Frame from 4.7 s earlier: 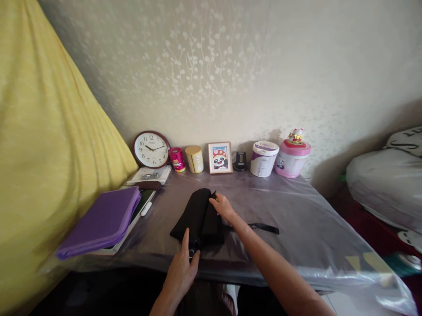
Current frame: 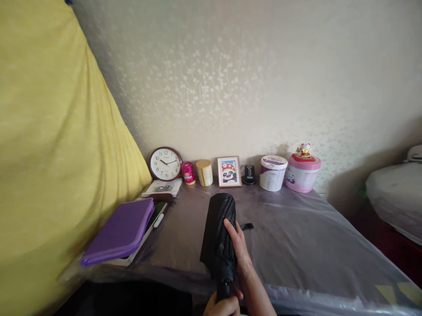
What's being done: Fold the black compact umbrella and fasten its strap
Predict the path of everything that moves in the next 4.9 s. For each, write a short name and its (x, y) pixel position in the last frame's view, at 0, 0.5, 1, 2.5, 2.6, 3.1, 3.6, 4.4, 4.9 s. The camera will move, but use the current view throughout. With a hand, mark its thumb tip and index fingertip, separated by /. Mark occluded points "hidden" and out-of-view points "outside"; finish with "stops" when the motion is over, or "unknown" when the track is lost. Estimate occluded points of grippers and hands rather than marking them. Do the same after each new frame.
black compact umbrella: (220, 241) (222, 240) (227, 241) (229, 246) (229, 247) (228, 247) (227, 247) (224, 238) (224, 241)
right hand: (228, 221)/(226, 217) (222, 226)/(231, 216) (229, 225)/(232, 217) (229, 227)/(230, 225) (231, 227)/(228, 226) (226, 229)/(230, 224) (225, 230)/(227, 226) (226, 229)/(237, 221) (225, 234)/(221, 232)

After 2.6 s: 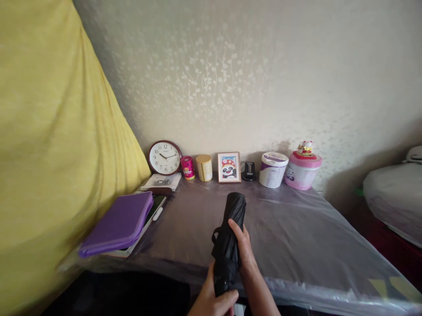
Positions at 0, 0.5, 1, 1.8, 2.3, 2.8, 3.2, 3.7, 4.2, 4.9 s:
black compact umbrella: (229, 241) (228, 241) (227, 241) (223, 232) (223, 235) (221, 233) (222, 233) (221, 233) stops
left hand: (237, 290)/(228, 266) (230, 287)/(212, 257) (231, 287)/(218, 257) (208, 269)/(208, 237) (209, 269)/(211, 238) (204, 266)/(212, 239) (203, 267)/(214, 240) (206, 270)/(210, 241) (204, 267)/(207, 240) (208, 270)/(210, 242)
right hand: (231, 221)/(228, 221) (226, 223)/(230, 218) (225, 225)/(227, 221) (226, 223)/(236, 216) (224, 228)/(220, 227) (225, 231)/(222, 234) (221, 226)/(219, 229) (219, 223)/(217, 227) (232, 223)/(231, 222) (217, 224)/(220, 223)

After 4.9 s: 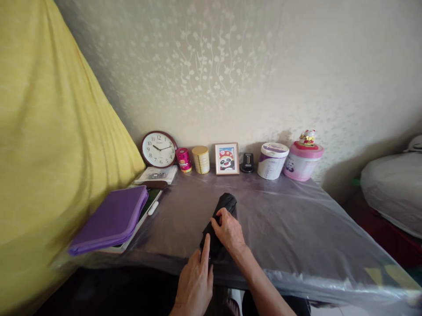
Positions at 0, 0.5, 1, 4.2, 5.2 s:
black compact umbrella: (218, 225) (216, 225) (217, 225) (206, 222) (218, 226)
left hand: (206, 264)/(208, 237) (204, 259)/(207, 234) (204, 257)/(203, 232) (204, 249)/(199, 235) (208, 257)/(197, 237)
right hand: (215, 219)/(218, 217) (222, 217)/(223, 221) (248, 227)/(245, 227) (234, 234)/(233, 235) (272, 236)/(268, 236)

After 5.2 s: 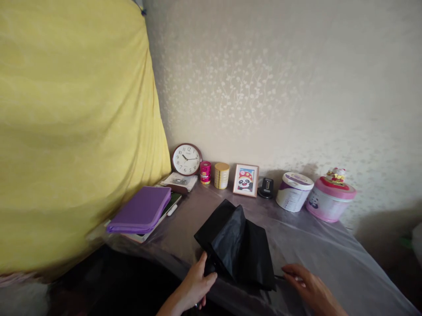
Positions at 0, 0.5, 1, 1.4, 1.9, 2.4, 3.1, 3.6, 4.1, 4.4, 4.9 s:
black compact umbrella: (229, 244) (235, 250) (234, 251) (233, 254) (232, 253) (234, 253) (233, 254) (232, 252) (231, 244) stops
left hand: (216, 272)/(207, 250) (212, 282)/(211, 254) (213, 283)/(212, 255) (209, 282)/(209, 250) (207, 285)/(208, 252) (207, 291)/(220, 255) (210, 288)/(213, 253) (213, 287)/(212, 254) (214, 281)/(210, 251) stops
right hand: (286, 272)/(281, 272) (255, 236)/(246, 230) (233, 226)/(223, 222) (233, 223)/(233, 225) (225, 220)/(224, 222) (225, 228)/(222, 226) (238, 216)/(235, 217) (237, 220)/(234, 217) (274, 265)/(263, 252) (272, 262)/(260, 254) (244, 231)/(235, 227)

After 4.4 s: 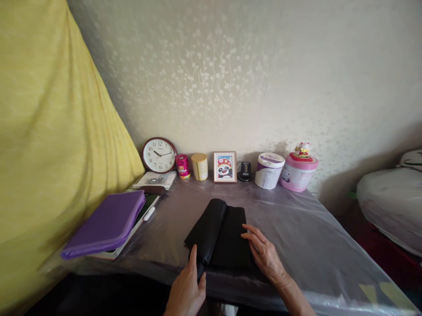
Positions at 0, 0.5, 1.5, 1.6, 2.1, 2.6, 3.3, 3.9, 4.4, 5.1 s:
left hand: (200, 272)/(193, 246) (200, 273)/(194, 246) (200, 269)/(192, 238) (202, 272)/(198, 239) (203, 268)/(202, 241) (202, 268)/(197, 243) (202, 268)/(195, 244) stops
right hand: (252, 242)/(241, 237) (223, 220)/(214, 217) (202, 222)/(197, 221) (201, 221)/(197, 221) (199, 222)/(199, 223) (200, 231)/(197, 230) (206, 211)/(204, 212) (249, 227)/(246, 225) (246, 228)/(245, 226) (242, 220)/(240, 228)

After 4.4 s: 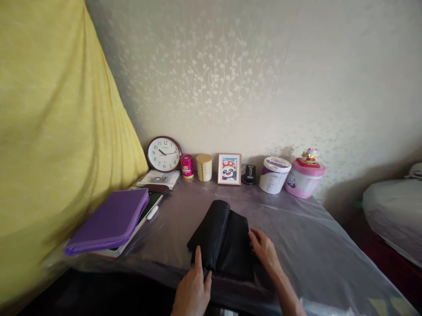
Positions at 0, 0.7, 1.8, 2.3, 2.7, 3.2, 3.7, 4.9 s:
left hand: (207, 269)/(198, 247) (206, 269)/(197, 247) (204, 273)/(196, 247) (202, 271)/(193, 245) (206, 273)/(207, 243) (204, 271)/(201, 245) (205, 269)/(197, 243) (202, 262)/(193, 243)
right hand: (251, 233)/(249, 231) (247, 225)/(245, 233) (216, 207)/(215, 206) (212, 210)/(213, 207) (209, 218)/(205, 214) (204, 239)/(199, 238) (212, 207)/(208, 207) (247, 225)/(245, 227)

